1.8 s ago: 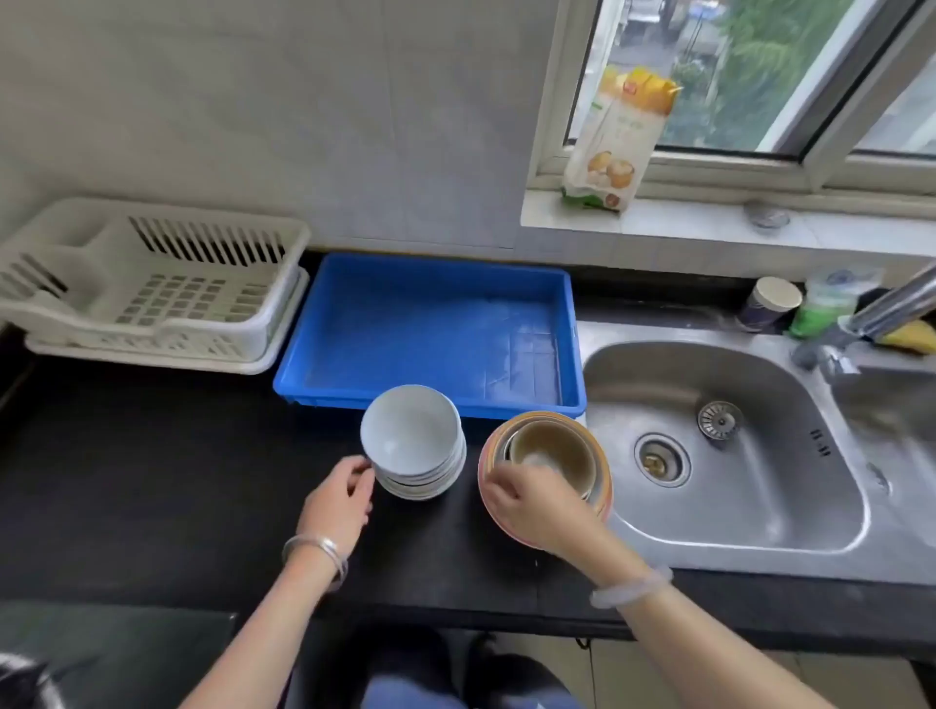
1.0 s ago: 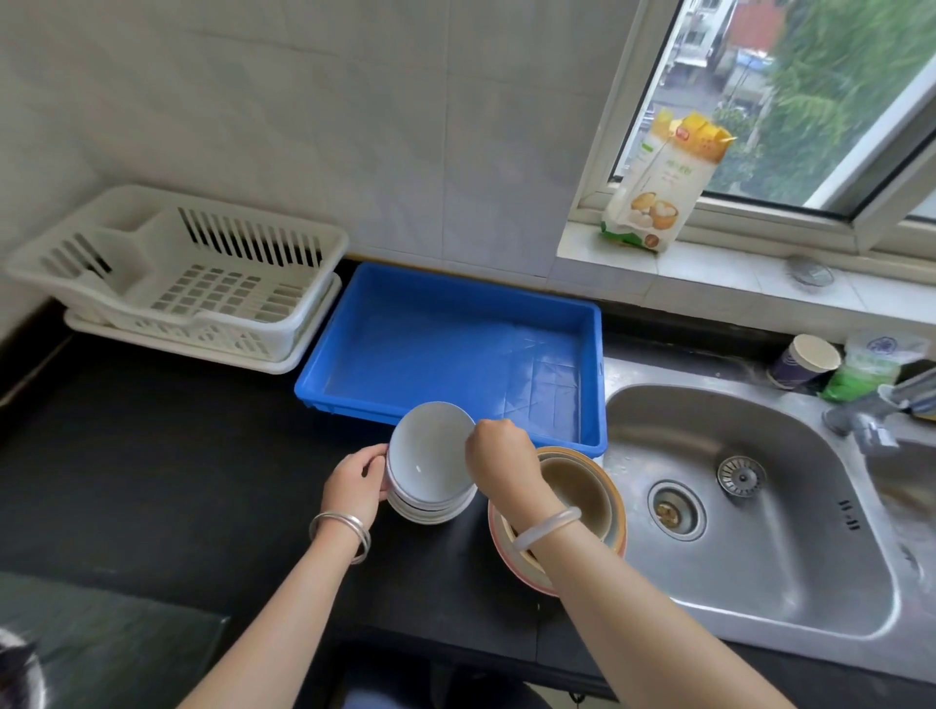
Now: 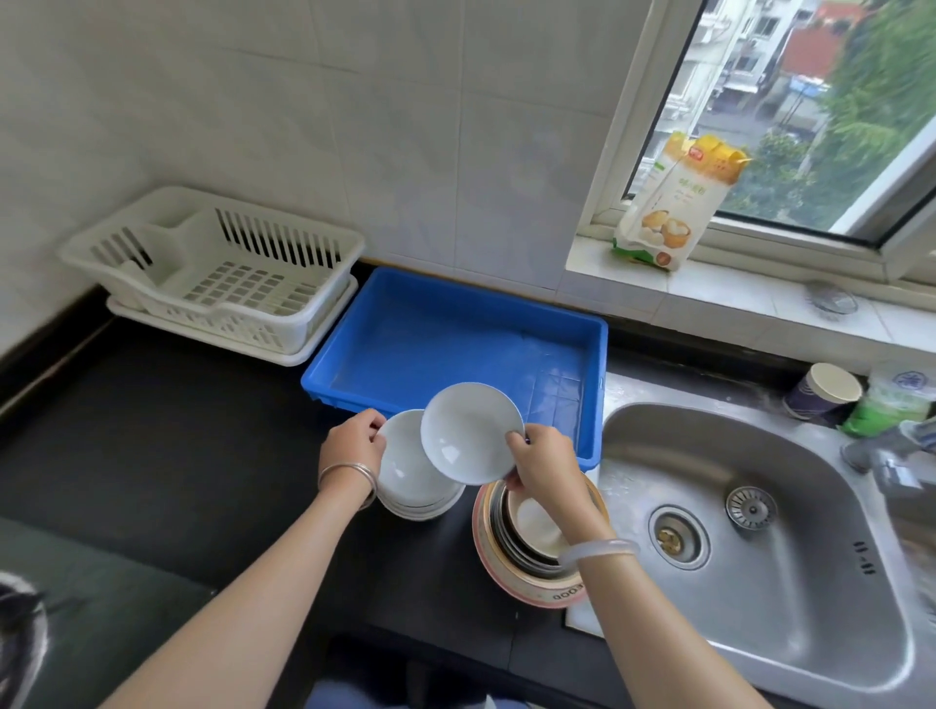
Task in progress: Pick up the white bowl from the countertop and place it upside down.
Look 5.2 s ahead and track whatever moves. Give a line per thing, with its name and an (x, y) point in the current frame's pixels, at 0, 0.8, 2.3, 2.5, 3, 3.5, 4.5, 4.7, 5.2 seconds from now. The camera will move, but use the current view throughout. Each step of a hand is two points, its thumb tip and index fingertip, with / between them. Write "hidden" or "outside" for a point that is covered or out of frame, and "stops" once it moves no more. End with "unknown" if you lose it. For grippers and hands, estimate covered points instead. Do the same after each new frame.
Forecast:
small white bowl: (472, 433) (298, 380) (139, 364) (122, 352) (92, 334) (85, 332) stops
white bowl: (411, 459) (207, 414) (52, 418) (41, 407) (22, 390) stops
left hand: (377, 431)/(386, 431) (156, 428)/(153, 411) (39, 444)/(27, 448) (31, 432)/(19, 437) (16, 413)/(5, 419) (16, 416)/(4, 421) (223, 428)/(235, 418) (324, 443)/(332, 434) (379, 462)/(376, 444)
right hand: (516, 431)/(506, 451) (337, 382)/(329, 395) (158, 379)/(185, 357) (142, 367)/(166, 347) (111, 349)/(136, 330) (106, 341)/(127, 329) (275, 373)/(264, 380) (400, 415)/(400, 410) (465, 442)/(465, 440)

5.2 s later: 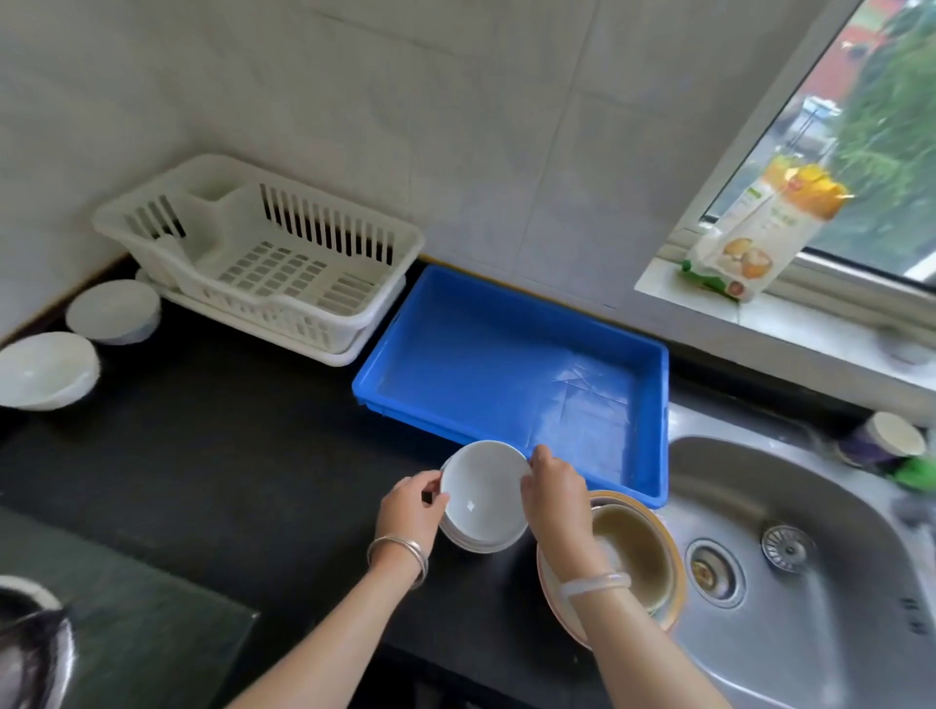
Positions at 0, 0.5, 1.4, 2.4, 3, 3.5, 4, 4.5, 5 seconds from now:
small white bowl: (486, 491) (515, 475) (489, 428) (220, 368) (207, 358) (180, 338) stops
white bowl: hidden (466, 509) (412, 442) (125, 421) (116, 411) stops
left hand: (444, 488)/(438, 465) (443, 464)/(450, 475) (378, 444)/(379, 429) (95, 454)/(84, 447) (96, 444)/(84, 439) (100, 438)/(84, 435) (101, 444)/(89, 439) (241, 445)/(252, 438) (440, 491)/(439, 467)
right hand: (537, 473)/(535, 470) (567, 470)/(565, 468) (532, 435)/(525, 413) (255, 370)/(261, 357) (233, 372)/(254, 357) (202, 352)/(225, 338) (206, 348)/(223, 343) (305, 381)/(289, 386) (521, 472)/(524, 472)

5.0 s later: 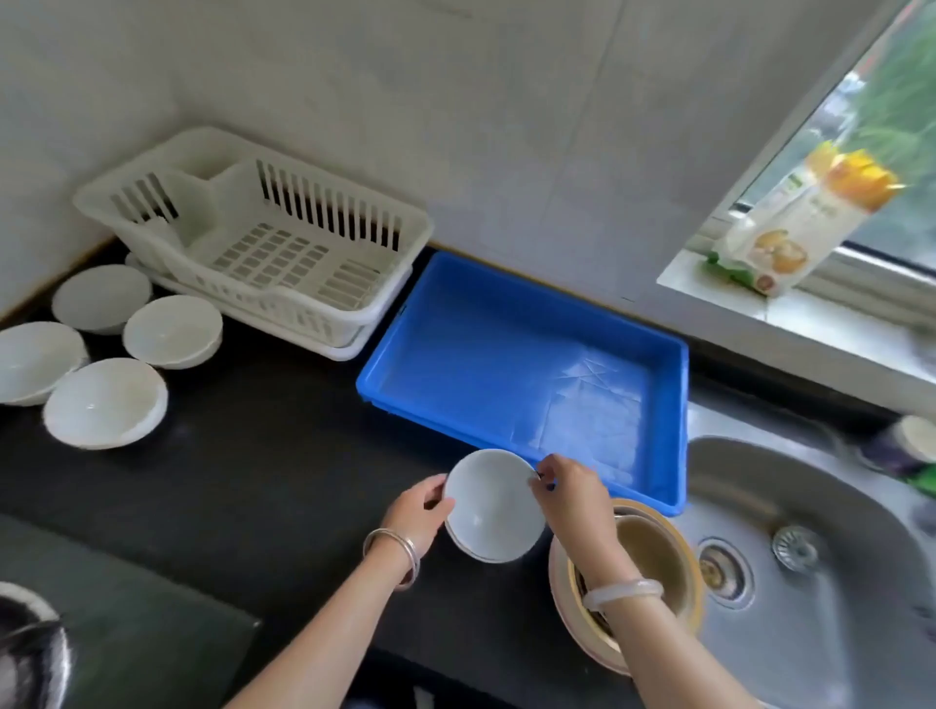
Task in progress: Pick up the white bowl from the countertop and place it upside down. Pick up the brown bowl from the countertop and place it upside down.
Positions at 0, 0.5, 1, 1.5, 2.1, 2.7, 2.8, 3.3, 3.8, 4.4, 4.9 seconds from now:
small white bowl: (494, 504) (496, 506) (520, 489) (511, 456) (331, 403) (280, 384) (281, 385) (268, 372) (256, 364) stops
large white bowl: hidden hidden (470, 527) (439, 495) (231, 466) (193, 460) (193, 461) (194, 449) (195, 448) (187, 445) (187, 445)
left hand: (450, 499)/(449, 472) (453, 517)/(452, 499) (456, 517)/(451, 496) (408, 512)/(401, 483) (193, 509)/(178, 491) (159, 502)/(143, 494) (161, 504)/(145, 496) (164, 488)/(149, 486) (165, 487)/(151, 485) (299, 501)/(299, 490) (580, 542)/(576, 524)
right hand: (535, 480)/(538, 479) (540, 486)/(548, 479) (572, 470)/(572, 466) (558, 458)/(556, 439) (374, 401)/(376, 386) (318, 391)/(323, 378) (316, 391)/(324, 379) (302, 383)/(312, 373) (290, 378)/(298, 368) (378, 404)/(365, 407) (664, 541)/(663, 532)

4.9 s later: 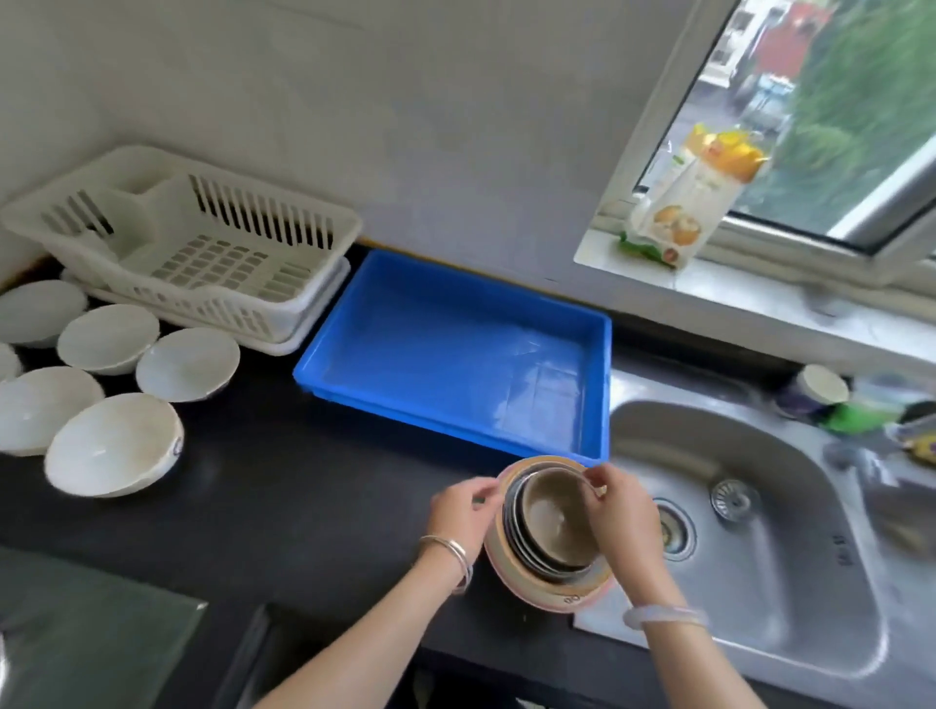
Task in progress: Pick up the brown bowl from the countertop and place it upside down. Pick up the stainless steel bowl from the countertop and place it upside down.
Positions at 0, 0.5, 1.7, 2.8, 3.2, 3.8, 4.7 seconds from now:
small brown bowl: (560, 516) (566, 518) (628, 479) (289, 420) (259, 411) stops
brown bowl: hidden hidden (557, 507) (231, 493) (218, 488) (221, 490) (209, 486)
left hand: (502, 490)/(501, 477) (527, 510)/(525, 488) (529, 469)/(526, 483) (182, 516)/(183, 521) (170, 516)/(170, 516) (173, 516)/(170, 509) (395, 475)/(403, 464)
right hand: (584, 486)/(585, 479) (604, 513)/(616, 518) (659, 497)/(655, 482) (328, 422)/(328, 411) (296, 418)/(299, 404) (285, 414)/(295, 405) (526, 451)/(517, 445)

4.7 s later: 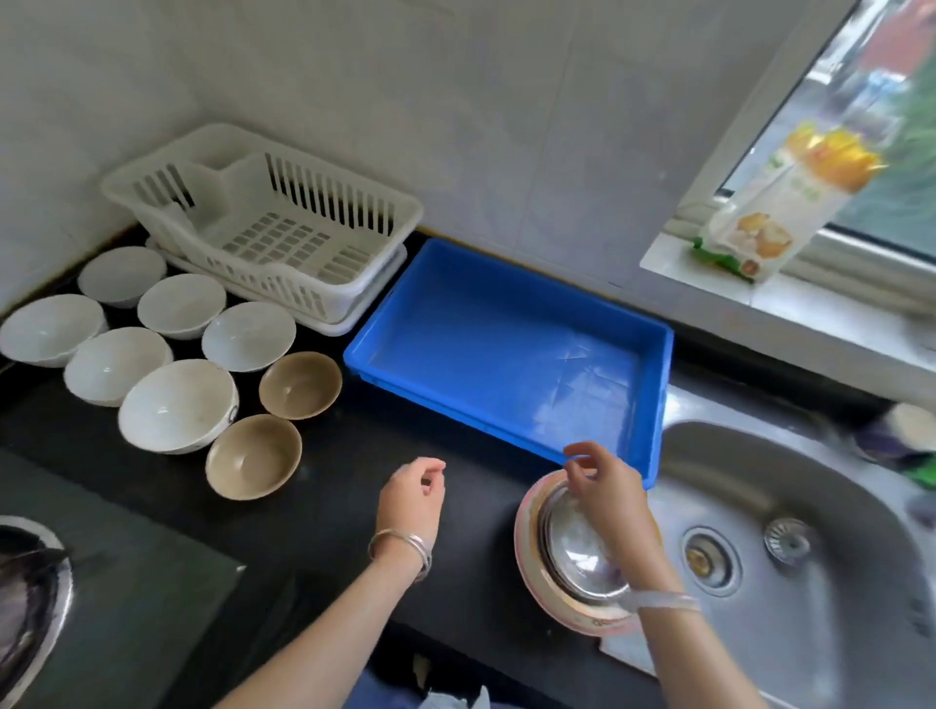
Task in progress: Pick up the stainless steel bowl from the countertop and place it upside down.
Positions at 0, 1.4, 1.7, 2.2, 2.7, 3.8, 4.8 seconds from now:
small stainless steel bowl: (586, 545) (653, 521) (655, 506) (533, 444) (403, 439) (371, 422) (367, 422)
stainless steel bowl: hidden (588, 557) (582, 525) (440, 482) (348, 513) (329, 510) (322, 508)
left hand: (433, 469)/(441, 459) (574, 502)/(570, 512) (552, 481)/(549, 491) (394, 474)/(393, 482) (301, 523)/(298, 528) (278, 520)/(282, 507) (531, 509)/(528, 487)
right hand: (570, 462)/(561, 454) (702, 534)/(710, 543) (700, 524)/(707, 531) (573, 461)/(578, 455) (442, 454)/(447, 450) (401, 438)/(404, 435) (622, 528)/(636, 513)

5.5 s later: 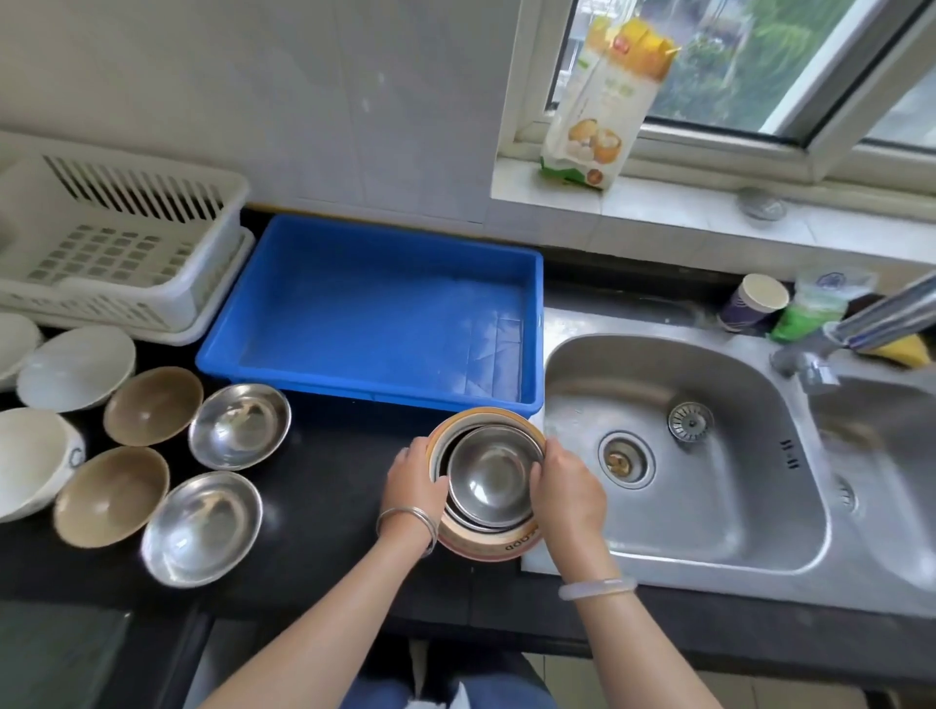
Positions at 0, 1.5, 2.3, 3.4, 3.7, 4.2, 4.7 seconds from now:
stainless steel bowl: (493, 475) (537, 452) (564, 448) (335, 441) (339, 439) (331, 435) (324, 437)
large stainless steel bowl: hidden (481, 489) (486, 482) (309, 553) (312, 548) (311, 546) (317, 542)
left hand: (440, 474)/(439, 448) (446, 462)/(444, 439) (451, 432)/(447, 437) (243, 538)/(250, 542) (249, 532)/(253, 541) (251, 525)/(259, 520) (256, 518)/(267, 490)
right hand: (542, 457)/(547, 451) (583, 447)/(584, 470) (607, 445)/(613, 472) (387, 443)/(378, 445) (383, 455)/(378, 443) (368, 460)/(367, 443) (370, 442)/(379, 420)

